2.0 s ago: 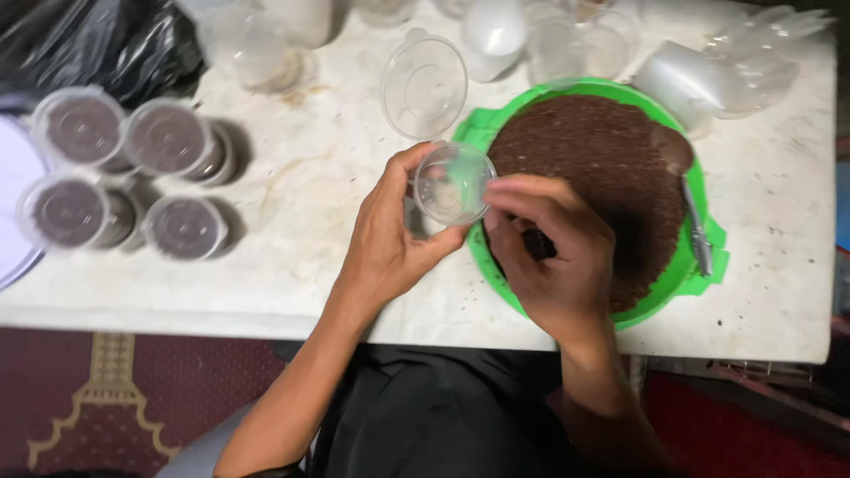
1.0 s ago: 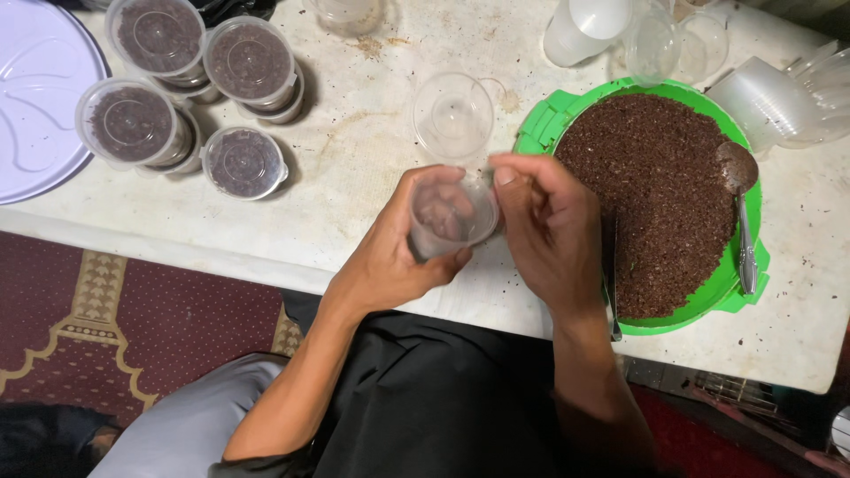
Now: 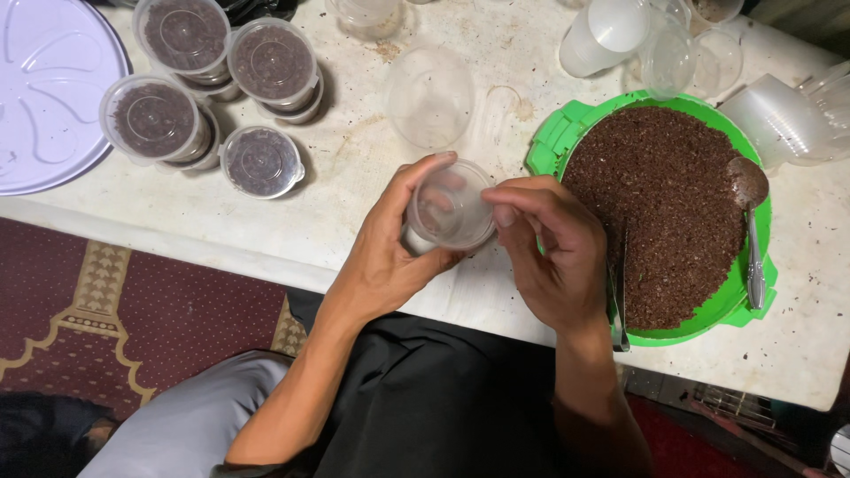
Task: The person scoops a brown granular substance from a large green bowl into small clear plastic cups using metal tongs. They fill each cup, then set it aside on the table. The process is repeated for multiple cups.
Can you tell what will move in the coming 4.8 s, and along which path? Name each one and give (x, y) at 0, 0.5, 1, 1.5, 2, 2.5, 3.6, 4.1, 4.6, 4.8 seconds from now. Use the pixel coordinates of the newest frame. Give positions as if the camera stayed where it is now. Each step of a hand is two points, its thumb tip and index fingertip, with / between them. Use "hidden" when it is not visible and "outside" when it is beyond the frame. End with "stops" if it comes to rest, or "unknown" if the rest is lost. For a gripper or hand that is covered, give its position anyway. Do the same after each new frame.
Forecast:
clear plastic cup with hinged lid: (452, 207) (506, 214) (633, 182) (623, 153) (596, 147) (601, 153) (605, 164) (604, 159) (593, 160) (587, 167)
metal tongs: (618, 285) (628, 281) (635, 278) (670, 261) (632, 256) (639, 257) (668, 233) (720, 239) (699, 249) (687, 248)
left hand: (472, 247)/(449, 156) (506, 253)/(511, 163) (606, 223)/(652, 141) (600, 195)/(637, 111) (580, 190)/(606, 108) (589, 197)/(613, 117) (586, 205)/(622, 126) (600, 209)/(616, 123) (570, 205)/(608, 120) (592, 203)/(590, 131)
right hand: (506, 206)/(486, 189) (555, 227)/(545, 213) (617, 300)/(637, 275) (653, 266)/(660, 250) (616, 264)/(616, 246) (625, 263)/(620, 247) (647, 244)/(659, 221) (695, 251)/(727, 233) (685, 268)/(714, 250) (675, 264)/(698, 245)

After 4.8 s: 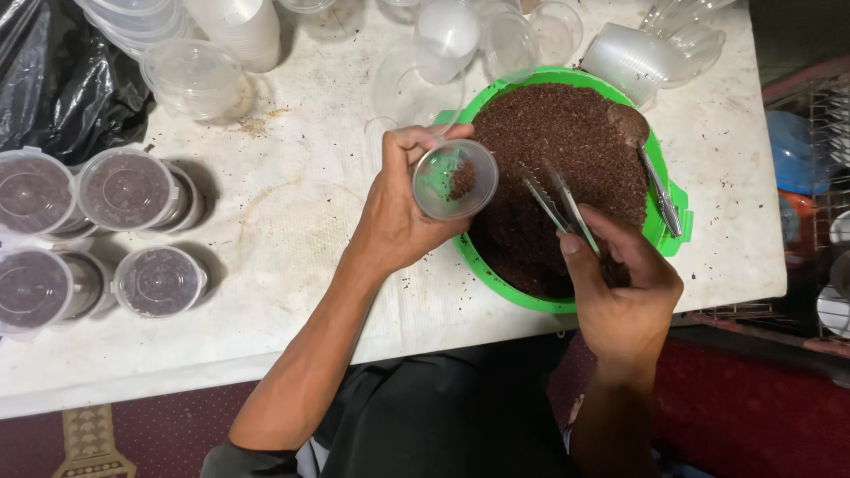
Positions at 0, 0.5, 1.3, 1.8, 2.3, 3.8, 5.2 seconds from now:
clear plastic cup with hinged lid: (454, 181) (374, 186) (373, 236) (368, 246) (374, 244) (392, 248) (422, 203)
metal tongs: (568, 223) (530, 218) (419, 261) (424, 261) (418, 271) (432, 269) (539, 222)
left hand: (477, 209)/(440, 151) (417, 213)/(347, 134) (412, 236)/(341, 224) (405, 245)/(337, 220) (417, 254)/(345, 211) (425, 266)/(372, 215) (447, 227)/(404, 171)
right hand: (572, 236)/(586, 210) (534, 237)/(544, 203) (430, 276)/(425, 260) (432, 274)/(428, 257) (433, 291)/(411, 248) (426, 272)/(437, 250) (534, 221)/(553, 210)

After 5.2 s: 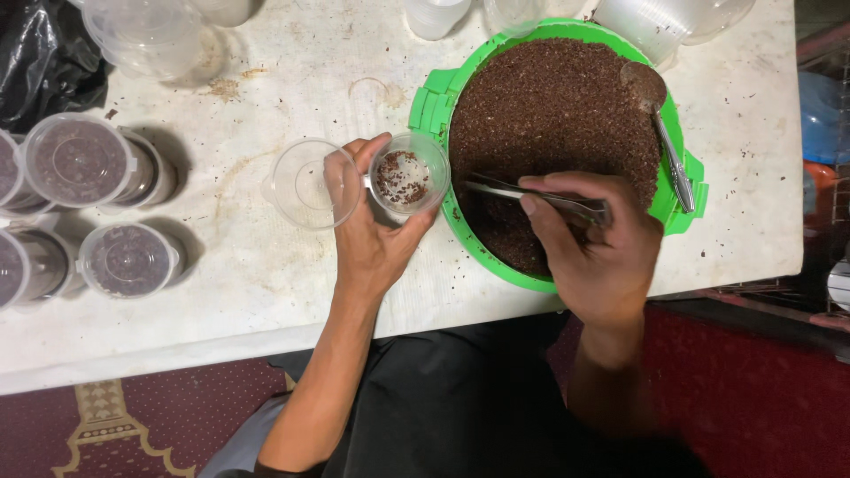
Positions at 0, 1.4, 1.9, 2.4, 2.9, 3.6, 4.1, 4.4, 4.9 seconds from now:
clear plastic cup with hinged lid: (408, 175) (417, 186) (416, 187) (416, 187) (419, 188) (412, 189) (404, 226) (404, 237) (408, 226)
metal tongs: (535, 198) (494, 213) (459, 208) (460, 210) (475, 206) (536, 197) (548, 217) (544, 226) (543, 230)
left hand: (436, 203)/(388, 140) (444, 213)/(400, 147) (444, 210)/(402, 151) (439, 211)/(399, 150) (442, 211)/(401, 149) (450, 215)/(397, 145) (437, 251)/(382, 185) (437, 260)/(383, 200) (442, 247)/(392, 184)
right hand: (529, 197)/(550, 184) (489, 216)/(518, 201) (453, 207)/(469, 191) (461, 214)/(481, 198) (472, 204)/(494, 196) (562, 204)/(594, 194) (579, 228)/(606, 220) (573, 235)/(598, 227) (567, 230)/(599, 226)

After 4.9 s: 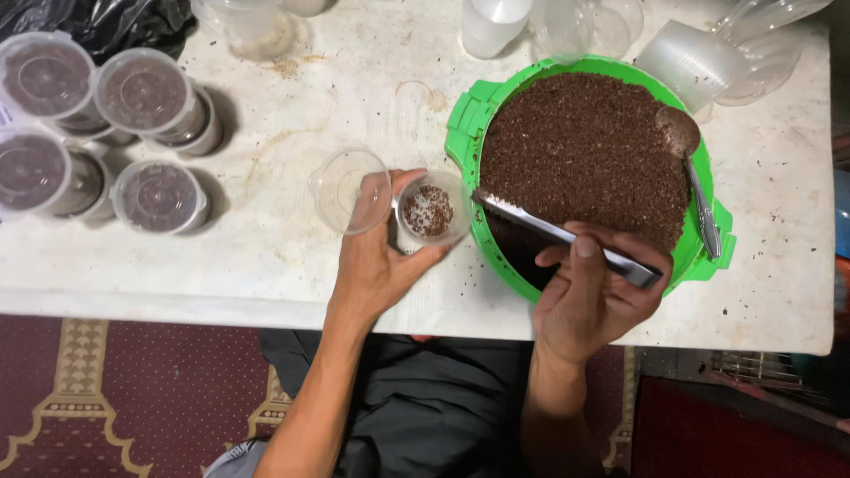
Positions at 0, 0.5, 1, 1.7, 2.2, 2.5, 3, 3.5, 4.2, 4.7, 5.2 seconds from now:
clear plastic cup with hinged lid: (432, 210) (469, 185) (494, 117) (487, 127) (503, 149) (508, 152) (509, 152) (504, 146) (491, 126) (504, 142) (497, 132)
metal tongs: (566, 238) (608, 241) (587, 218) (623, 215) (601, 202) (565, 201) (587, 214) (623, 217) (572, 231) (561, 234) (569, 228)
left hand: (462, 237)/(424, 167) (487, 226)/(460, 150) (503, 166)/(498, 78) (488, 170)/(494, 87) (509, 188)/(516, 112) (511, 188)/(518, 113) (508, 189)/(521, 113) (507, 180)/(514, 104) (502, 167)/(496, 86) (512, 187)/(518, 105) (508, 176)/(504, 96)
right hand: (591, 239)/(624, 240) (642, 253)/(676, 252) (586, 211)/(621, 206) (639, 209)/(687, 214) (620, 213)/(680, 223) (558, 204)/(593, 201) (592, 211)/(639, 214) (631, 223)/(696, 239) (574, 231)/(607, 229) (560, 233)/(589, 227) (569, 232)/(600, 225)

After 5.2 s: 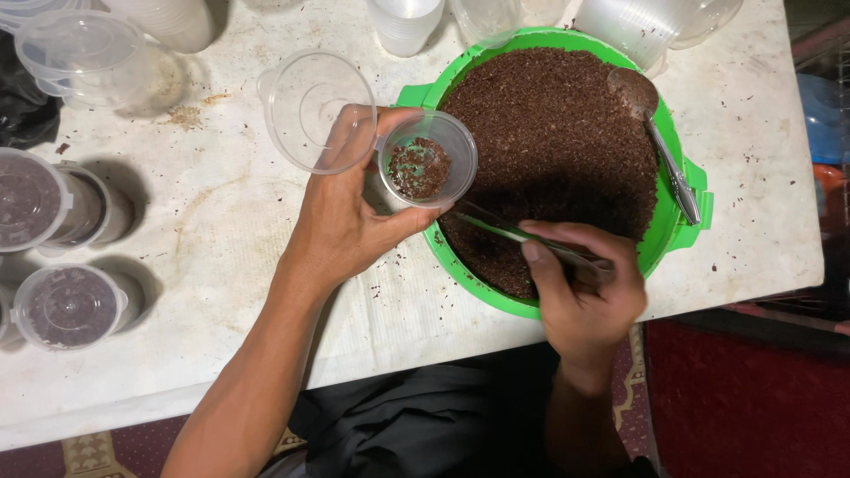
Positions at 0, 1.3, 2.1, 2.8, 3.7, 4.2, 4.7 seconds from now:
clear plastic cup with hinged lid: (426, 159) (454, 189) (456, 188) (433, 161) (435, 164) (452, 181) (456, 188)
metal tongs: (531, 240) (541, 244) (550, 241) (538, 249) (637, 245) (554, 244) (520, 236)
left hand: (450, 205)/(424, 119) (470, 235)/(459, 147) (469, 226)/(460, 145) (457, 202)/(430, 119) (456, 212)/(433, 117) (469, 222)/(453, 133) (470, 228)/(459, 144)
right hand: (532, 244)/(562, 233) (528, 238)/(541, 229) (535, 234)/(568, 236) (536, 251)/(565, 245) (658, 246)/(698, 254) (557, 247)/(590, 253) (522, 241)/(556, 243)

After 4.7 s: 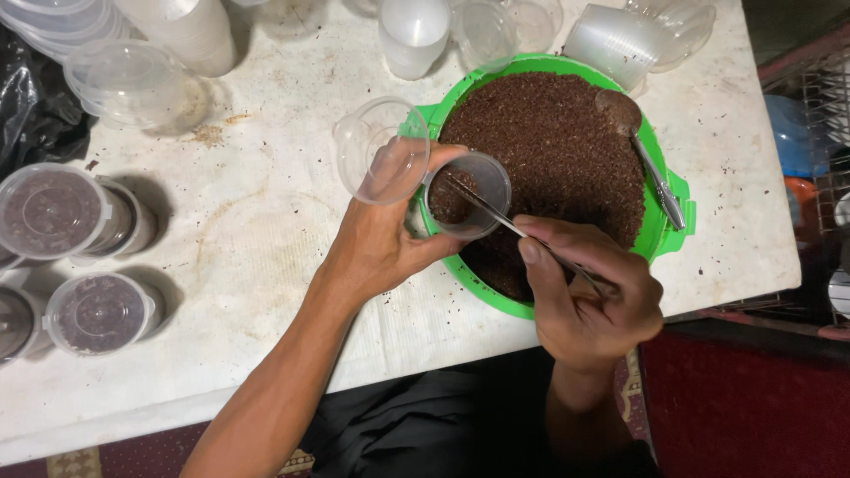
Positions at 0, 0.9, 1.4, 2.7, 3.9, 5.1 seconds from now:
clear plastic cup with hinged lid: (466, 195) (457, 183) (399, 162) (364, 253) (369, 258) (411, 270)
metal tongs: (526, 235) (545, 239) (586, 245) (547, 242) (545, 245) (559, 248)
left hand: (480, 231)/(469, 156) (465, 223)/(453, 145) (440, 196)/(380, 134) (318, 254)/(326, 225) (339, 255)/(350, 242) (371, 251)/(383, 247)
right hand: (528, 240)/(559, 240) (542, 240)/(575, 240) (602, 248)/(647, 252) (564, 244)/(599, 243) (563, 249)/(597, 246) (573, 250)/(610, 254)

